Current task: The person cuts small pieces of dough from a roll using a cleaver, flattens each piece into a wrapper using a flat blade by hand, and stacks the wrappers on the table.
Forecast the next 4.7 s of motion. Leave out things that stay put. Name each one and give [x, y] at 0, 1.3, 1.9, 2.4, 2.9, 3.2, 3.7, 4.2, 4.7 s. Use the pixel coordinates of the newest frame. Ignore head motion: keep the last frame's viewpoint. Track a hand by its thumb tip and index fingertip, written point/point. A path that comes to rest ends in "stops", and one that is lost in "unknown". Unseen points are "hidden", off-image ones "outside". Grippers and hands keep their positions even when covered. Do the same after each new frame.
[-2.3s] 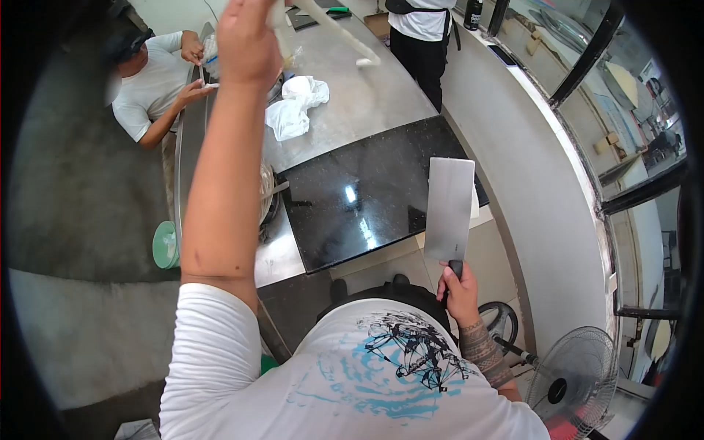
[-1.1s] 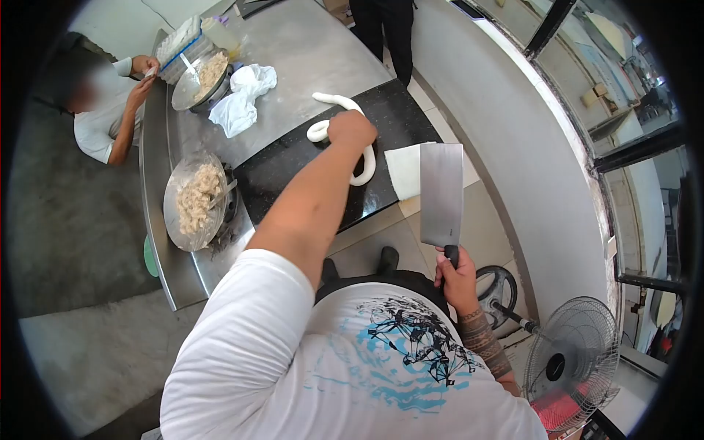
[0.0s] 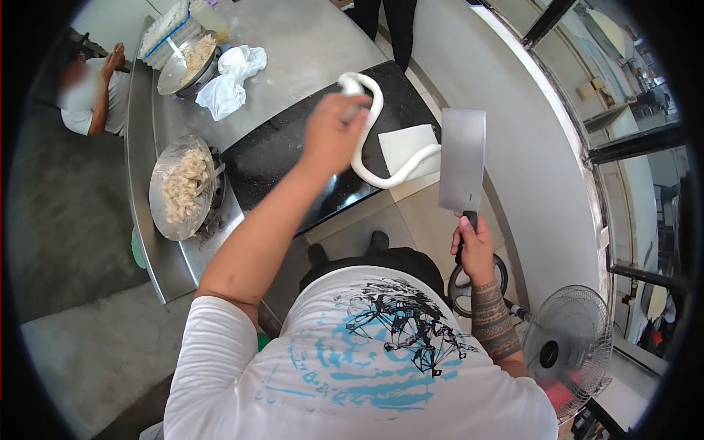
steel cleaver with black handle: [463, 167] [452, 160] [432, 175] [447, 181] [464, 157] [439, 179] [367, 188] [443, 144] [389, 237]
long white dough roll: [360, 154] [384, 94] [379, 118] [374, 117] [367, 126] stops
white dough piece / wrapper: hidden hidden hidden hidden hidden hidden hidden [268, 190] [266, 225]
left hand: [365, 112]/[363, 99] [363, 110]/[377, 103] [368, 124]/[359, 116] [358, 145]/[355, 131] [346, 181]/[341, 168] [343, 181]/[335, 171] [344, 181]/[337, 172] [273, 195]/[272, 184] [279, 228]/[280, 218]
right hand: [463, 217]/[454, 215] [476, 204]/[482, 202] [442, 220]/[434, 223] [452, 230]/[442, 230] [473, 215]/[456, 215] [445, 218]/[438, 224] [404, 232]/[408, 224] [440, 183]/[429, 192] [379, 264]/[382, 269]

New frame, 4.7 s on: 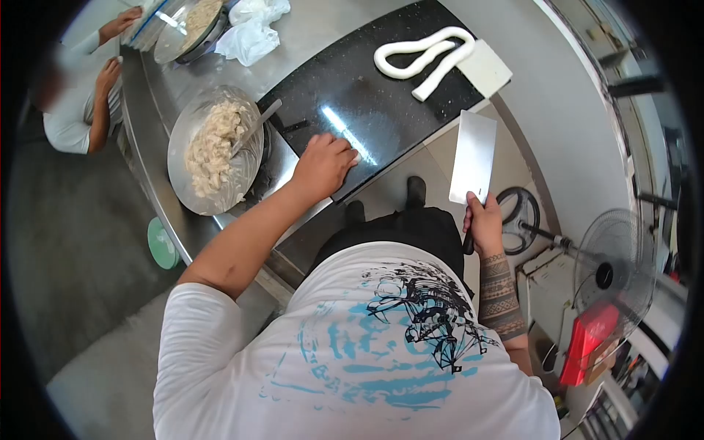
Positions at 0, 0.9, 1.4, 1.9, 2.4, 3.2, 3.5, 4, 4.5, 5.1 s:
steel cleaver with black handle: [473, 163] [373, 171] [387, 157] [396, 156] [408, 158] [385, 165] [415, 132] [429, 153] [365, 167] [384, 175]
white dough piece / wrapper: [351, 161] [355, 154] [358, 149] [358, 149] [358, 149] [358, 149] [358, 149] [351, 146] [307, 106] [288, 94]
flat metal filling spatula: [259, 123] [259, 123] [259, 123] [259, 123] [259, 123] [259, 123] [259, 123] [259, 123] [259, 123] [255, 78]
left hand: [353, 168]/[353, 157] [381, 151]/[399, 116] [396, 142]/[409, 102] [404, 149]/[426, 108] [417, 148]/[443, 111] [396, 146]/[420, 111] [422, 108]/[440, 82] [349, 135]/[351, 123] [292, 94]/[295, 78] [259, 79]/[250, 69]
right hand: [469, 192]/[469, 198] [391, 198]/[394, 183] [404, 176]/[411, 160] [404, 184]/[414, 164] [411, 185]/[423, 170] [395, 196]/[407, 180] [429, 154]/[438, 140] [441, 187]/[453, 180] [379, 201]/[396, 194] [402, 208]/[416, 199]

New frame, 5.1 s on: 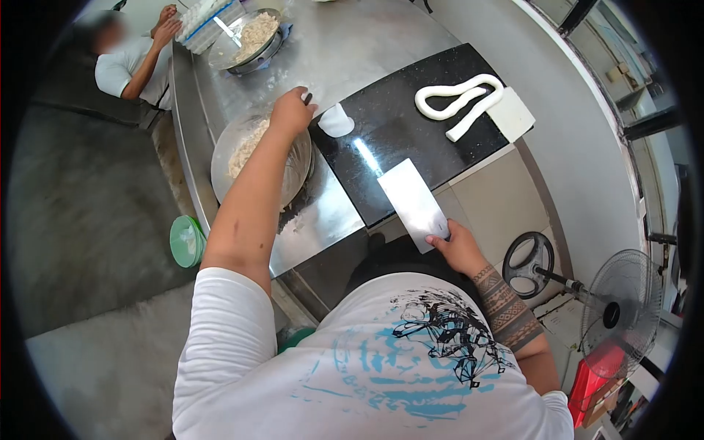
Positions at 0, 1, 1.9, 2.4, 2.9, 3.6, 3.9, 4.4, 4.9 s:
steel cleaver with black handle: [415, 207] [454, 189] [498, 159] [486, 138] [528, 124] [532, 190] [511, 145] [441, 203] [439, 162]
white dough piece / wrapper: hidden hidden hidden [463, 131] [428, 156] hidden hidden hidden [423, 161]
flat metal filling spatula: [306, 101] hidden [308, 167] stops
left hand: [311, 103]/[303, 92] [323, 112]/[308, 107] [398, 131]/[389, 119] [459, 143]/[452, 131] [419, 164]/[418, 155] [467, 186]/[466, 145] [471, 180]/[469, 137] [446, 199]/[461, 164] [444, 155]/[461, 121]
right hand: [428, 238]/[441, 232] [473, 214]/[476, 208] [511, 194]/[510, 189] [521, 171]/[523, 167] [532, 148]/[524, 156] [535, 213]/[532, 218] [520, 175]/[519, 178] [454, 226]/[452, 211] [452, 186]/[458, 173]

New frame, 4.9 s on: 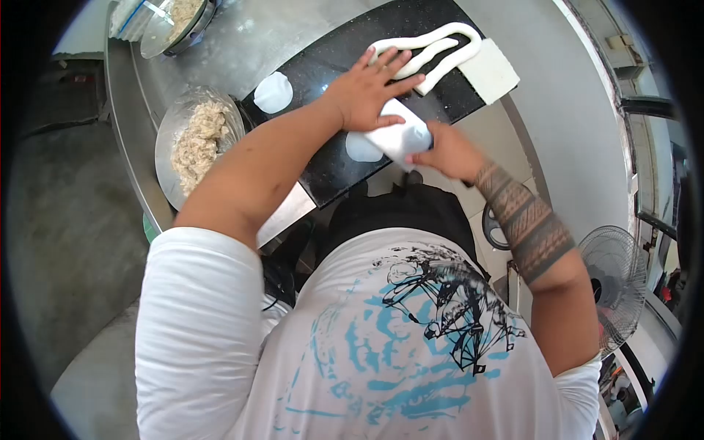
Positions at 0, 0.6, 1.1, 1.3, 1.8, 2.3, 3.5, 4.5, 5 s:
steel cleaver with black handle: [396, 132] [394, 164] [396, 163] [422, 135] [427, 135] [427, 173] [481, 124] [458, 80] [529, 76]
long white dough roll: [432, 51] [432, 51] [432, 51] [432, 51] [432, 51] [432, 51] [432, 51] [430, 40] [425, 38]
white dough piece / wrapper: [364, 146] [364, 146] [364, 146] [364, 146] [364, 146] [361, 139] [285, 85] stops
white dough piece / wrapper: hidden hidden hidden hidden hidden hidden hidden [419, 89] [372, 111]
left hand: [402, 123]/[422, 82] [398, 158]/[425, 116] [403, 153]/[432, 115] [427, 126]/[457, 91] [434, 122]/[462, 92] [366, 123]/[361, 116] [363, 77]/[359, 64] [431, 96]/[421, 83] [378, 111]/[376, 97]
right hand: [411, 160]/[421, 142] [408, 194]/[416, 170] [405, 190]/[415, 168] [431, 162]/[441, 144] [436, 162]/[445, 144] [453, 208]/[463, 193] [475, 167]/[478, 159] [511, 119]/[508, 112] [532, 110]/[519, 111]

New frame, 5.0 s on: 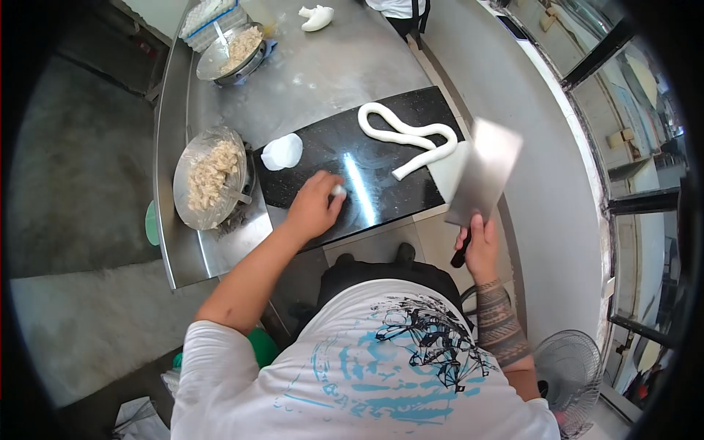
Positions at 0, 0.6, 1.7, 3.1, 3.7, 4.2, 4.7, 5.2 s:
steel cleaver with black handle: [483, 179] [407, 268] [354, 215] [366, 235] [379, 237] [341, 231] [432, 192] [417, 176]
white dough piece / wrapper: [339, 191] hidden [327, 225] [327, 225] [322, 212] [313, 160] [300, 148] [300, 148]
left hand: [339, 193]/[340, 182] [356, 244]/[366, 205] [364, 202]/[384, 174] [376, 231]/[405, 206] [322, 201]/[327, 191] [289, 151]/[298, 137] [391, 185]/[379, 162] [396, 177]/[393, 167]
right hand: [476, 212]/[469, 211] [398, 293]/[398, 298] [359, 239]/[377, 223] [365, 261]/[386, 249] [381, 268]/[398, 264] [344, 263]/[361, 258] [439, 234]/[448, 223] [445, 209]/[448, 202]

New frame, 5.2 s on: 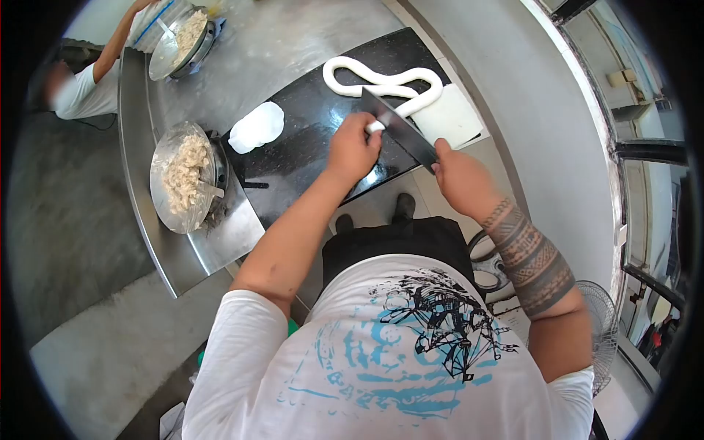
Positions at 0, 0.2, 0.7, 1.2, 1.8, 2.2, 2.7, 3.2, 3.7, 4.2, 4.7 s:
steel cleaver with black handle: [400, 131] [469, 106] [406, 221] [385, 231] [323, 225] [322, 209] [325, 213] [324, 209] [357, 205] [338, 190] [376, 199]
white dough piece / wrapper: [374, 128] [317, 145] [278, 217] [272, 218] [265, 220] [260, 222] [260, 222] [260, 222] [260, 222] [260, 226] [260, 134]
left hand: [377, 135]/[371, 124] [323, 152]/[319, 139] [296, 218]/[295, 197] [335, 228]/[348, 180] [334, 217]/[353, 180] [329, 199]/[350, 163] [333, 206]/[359, 172] [333, 201]/[358, 167] [348, 151]/[339, 147] [297, 184]/[303, 174] [263, 106]/[266, 91]
right hand: [438, 165]/[441, 156] [461, 158]/[462, 159] [396, 248]/[398, 251] [379, 266]/[392, 262] [334, 252]/[348, 232] [328, 238]/[345, 218] [330, 242]/[350, 223] [329, 242]/[351, 221] [360, 241]/[376, 229] [341, 225]/[358, 215] [385, 238]/[400, 226]

